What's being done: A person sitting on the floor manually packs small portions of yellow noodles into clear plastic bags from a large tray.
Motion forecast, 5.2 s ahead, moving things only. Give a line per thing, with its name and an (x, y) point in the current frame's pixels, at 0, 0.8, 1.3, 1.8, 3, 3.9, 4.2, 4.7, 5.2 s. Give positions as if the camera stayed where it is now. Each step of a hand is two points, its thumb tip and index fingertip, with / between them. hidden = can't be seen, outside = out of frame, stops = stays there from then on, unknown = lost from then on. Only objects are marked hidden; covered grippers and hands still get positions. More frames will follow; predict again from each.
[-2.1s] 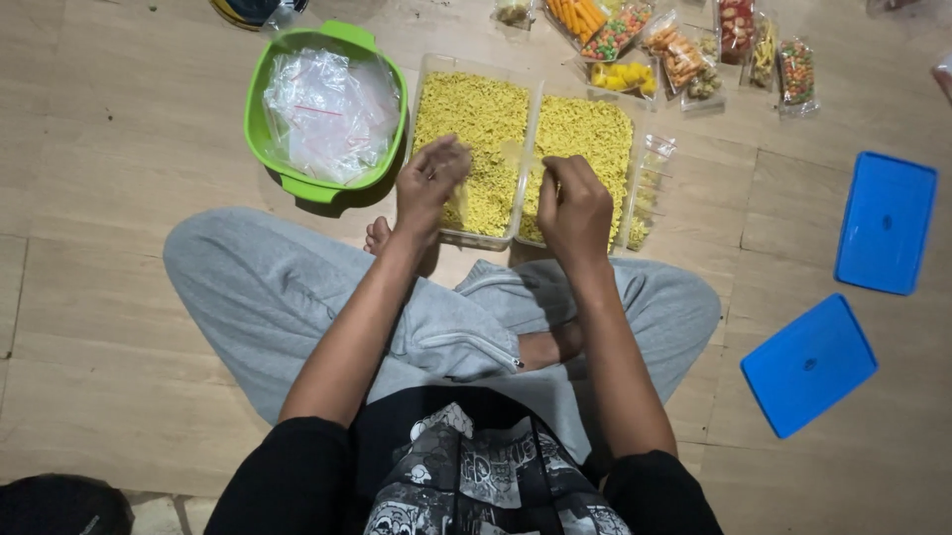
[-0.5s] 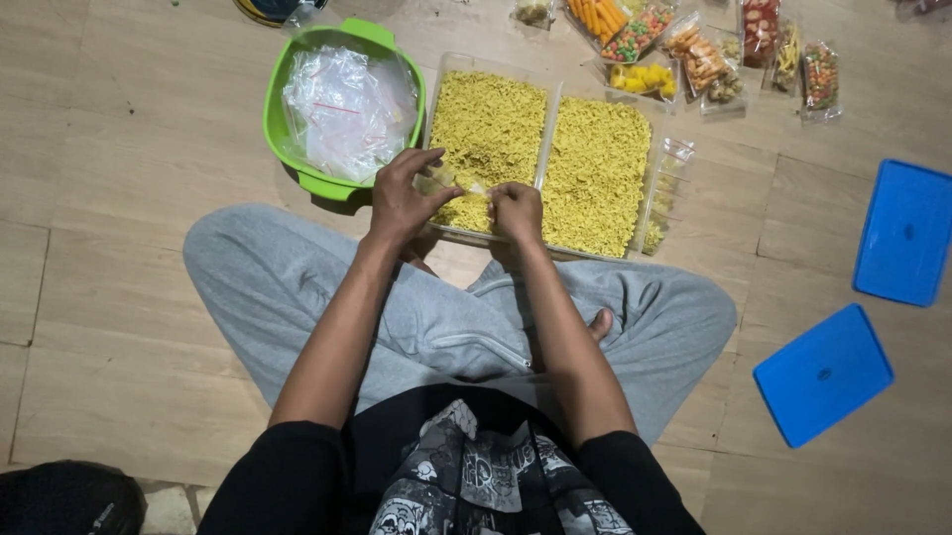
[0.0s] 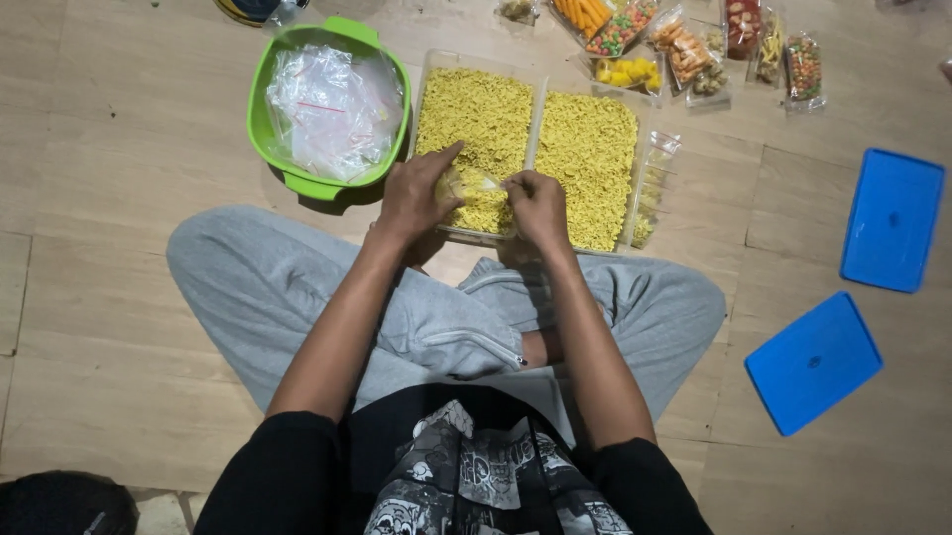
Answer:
small clear plastic bag: (448, 186) (419, 177) (417, 180) (418, 186) (440, 163) (418, 158) (413, 169) (412, 178) (442, 188)
clear plastic spoon: (488, 184) (493, 189) (471, 185) (467, 189) (498, 187) (468, 185) (467, 186) (466, 188) (488, 183)
left hand: (459, 205)/(464, 146) (439, 136)/(421, 111) (445, 161)/(426, 140) (430, 192)/(425, 178) (481, 165)/(461, 146) (449, 156)/(434, 143) (438, 169)/(429, 154) (425, 180)/(424, 165) (443, 192)/(449, 182)
right hand: (508, 187)/(501, 188) (504, 196)/(500, 198) (480, 190)/(474, 194) (481, 196)/(473, 198) (515, 196)/(512, 194) (482, 190)/(474, 194) (479, 193)/(470, 197) (484, 192)/(474, 194) (513, 184)/(506, 186)

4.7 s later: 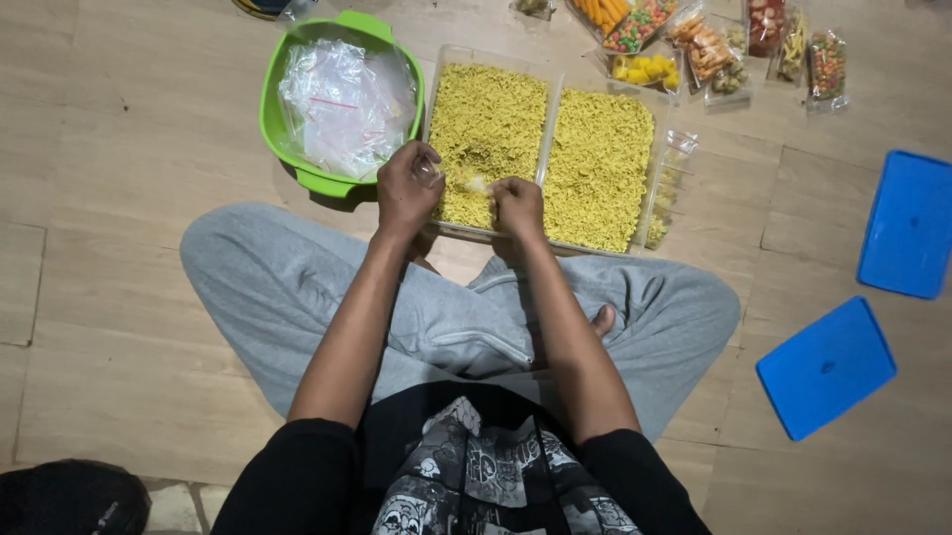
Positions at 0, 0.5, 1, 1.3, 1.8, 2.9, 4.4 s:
small clear plastic bag: (425, 174) (455, 185) (435, 162) (418, 153) (402, 161) (435, 181) (404, 162)
clear plastic spoon: (479, 184) (503, 180) (517, 167) (488, 185) (478, 186) stops
left hand: (439, 177)/(438, 162) (457, 189)/(463, 179) (472, 157)/(454, 144) (462, 155)/(437, 135) (433, 154)/(417, 143) (440, 181)/(443, 169) (439, 153)/(420, 145)
right hand: (498, 189)/(488, 190) (529, 181)/(521, 184) (541, 175)/(531, 171) (509, 196)/(506, 198) (488, 190)/(478, 197) (505, 193)/(498, 193) (494, 185)/(486, 187)

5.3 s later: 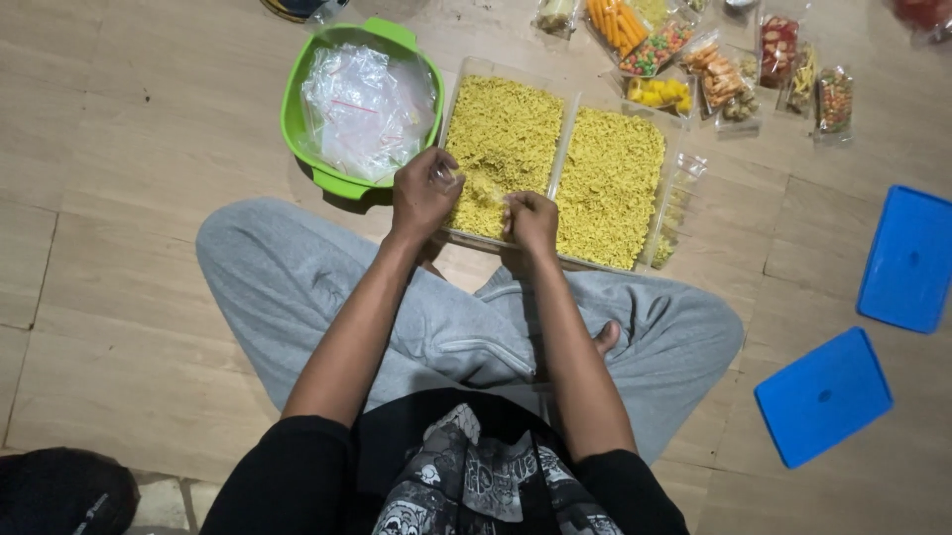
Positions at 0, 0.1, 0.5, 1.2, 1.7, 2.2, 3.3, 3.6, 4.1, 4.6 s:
small clear plastic bag: (445, 178) (451, 180) (479, 187) (475, 201) (479, 196) (492, 190) (512, 180) (470, 174) (445, 175) (432, 170)
clear plastic spoon: (494, 196) (497, 194) (516, 191) (526, 180) (516, 191) (511, 200) (527, 182) (532, 172) (506, 195) (491, 192)
left hand: (460, 180)/(456, 168) (458, 184)/(459, 171) (481, 192)/(487, 180) (508, 178)/(496, 157) (491, 169)/(496, 140) (497, 157)/(503, 116) (541, 169)/(549, 135) (510, 177)/(507, 149) (470, 171)/(466, 157) (456, 164)/(449, 152)
right hand: (513, 200)/(504, 200) (518, 201)/(509, 199) (544, 198)/(532, 196) (552, 190)/(541, 182) (526, 202)/(521, 197) (519, 200)/(511, 191) (497, 201)/(516, 176) (529, 199)/(524, 199) (516, 204)/(512, 208) (498, 201)/(492, 203)

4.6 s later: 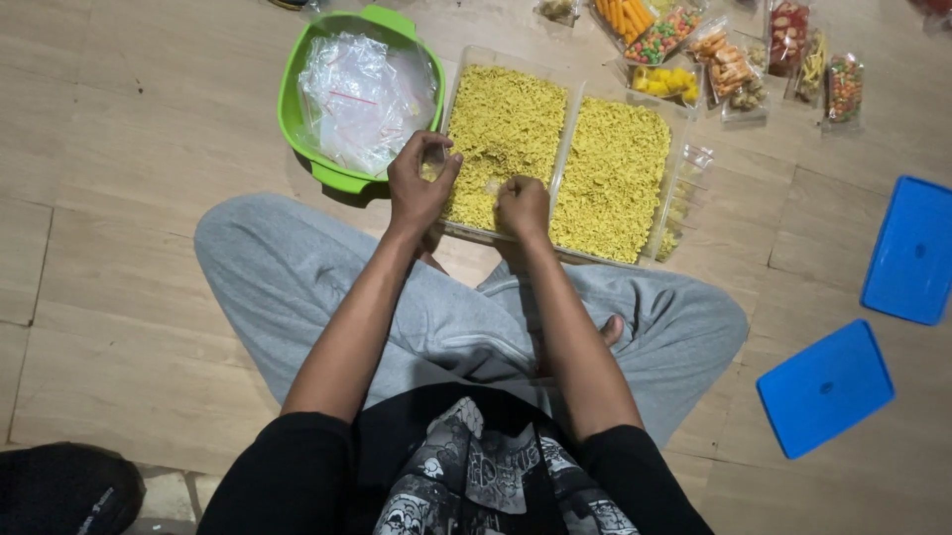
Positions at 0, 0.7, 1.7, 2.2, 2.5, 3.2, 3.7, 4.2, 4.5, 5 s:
small clear plastic bag: (433, 165) (457, 179) (453, 175) (433, 169) (446, 180) (449, 174) (477, 185) (494, 191) (465, 180) (444, 170)
clear plastic spoon: (492, 186) (509, 188) (517, 191) (493, 185) (493, 188) (515, 186) (520, 184) (512, 183) (534, 163) (501, 185)
left hand: (458, 158)/(450, 146) (460, 177)/(467, 163) (474, 147)/(465, 135) (453, 142)/(441, 133) (452, 146)/(443, 135) (478, 162)/(465, 144) (491, 195)/(492, 170) (501, 201)/(505, 172) (470, 148)/(463, 136) (454, 137)/(447, 127)
right hand: (500, 195)/(494, 197) (533, 196)/(527, 196) (532, 205)/(526, 204) (503, 193)/(494, 194) (506, 198)/(499, 196) (543, 197)/(532, 191) (555, 191)/(538, 185) (532, 193)/(518, 187) (564, 174)/(555, 167) (522, 195)/(511, 195)

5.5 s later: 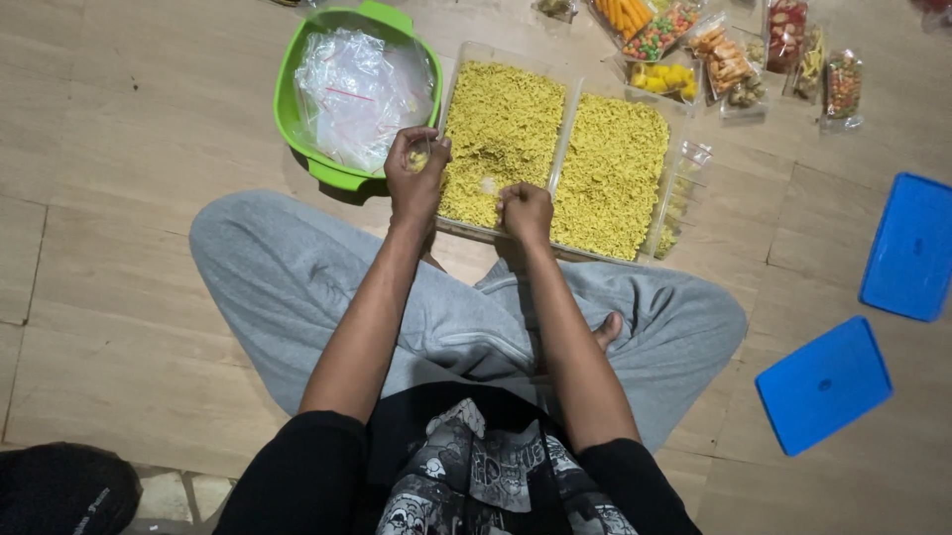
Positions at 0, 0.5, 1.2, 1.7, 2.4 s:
small clear plastic bag: (421, 160) (459, 169) (469, 184) (479, 187) (500, 174)
clear plastic spoon: (489, 187) (515, 179) (531, 149) (503, 185) hidden
left hand: (444, 139)/(434, 132) (478, 164)/(470, 149) (478, 155)/(474, 141) (479, 149)/(489, 138) (511, 191)/(500, 163)
right hand: (506, 196)/(497, 198) (544, 183)/(536, 183) (558, 161)/(549, 156) (509, 198)/(508, 186) (497, 200)/(512, 178)

